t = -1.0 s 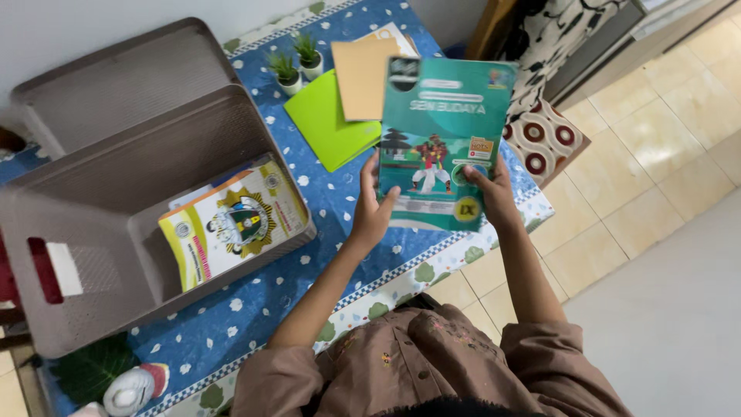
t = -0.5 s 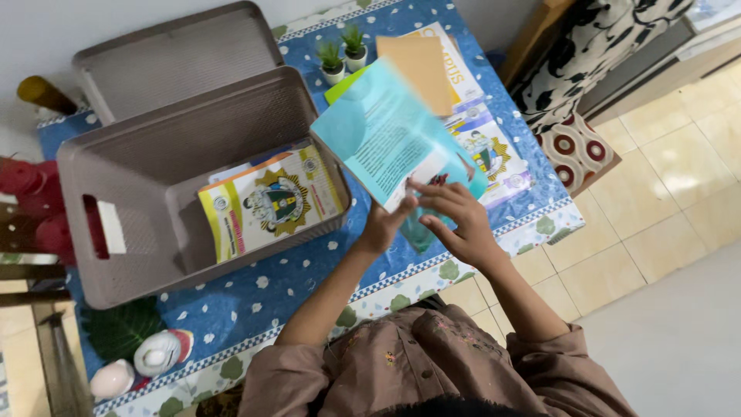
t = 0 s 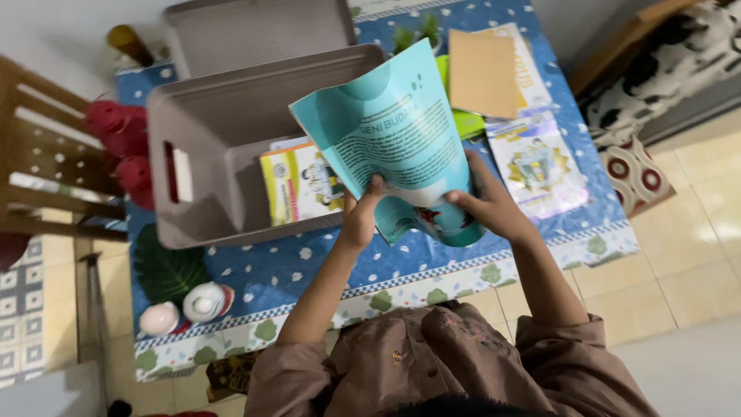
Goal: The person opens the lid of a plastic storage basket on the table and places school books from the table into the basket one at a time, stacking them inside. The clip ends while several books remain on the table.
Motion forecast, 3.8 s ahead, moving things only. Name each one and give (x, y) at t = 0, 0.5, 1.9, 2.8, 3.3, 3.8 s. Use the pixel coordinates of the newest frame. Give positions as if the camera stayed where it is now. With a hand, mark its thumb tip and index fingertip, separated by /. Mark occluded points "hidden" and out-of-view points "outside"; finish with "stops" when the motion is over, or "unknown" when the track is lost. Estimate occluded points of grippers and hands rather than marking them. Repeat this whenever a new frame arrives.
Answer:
teal Seni Budaya textbook: (394, 151) (217, 123) (318, 180) (326, 175) stops
left hand: (376, 178)/(377, 156) (151, 195)/(198, 125) (269, 177)/(267, 150) (324, 176)/(348, 159) (459, 125)/(467, 106) (515, 222)/(498, 187)
right hand: (445, 195)/(451, 149) (334, 166)/(278, 153) (350, 209)/(344, 204) (529, 200)/(532, 187) (533, 187)/(568, 166) (533, 184)/(566, 177)

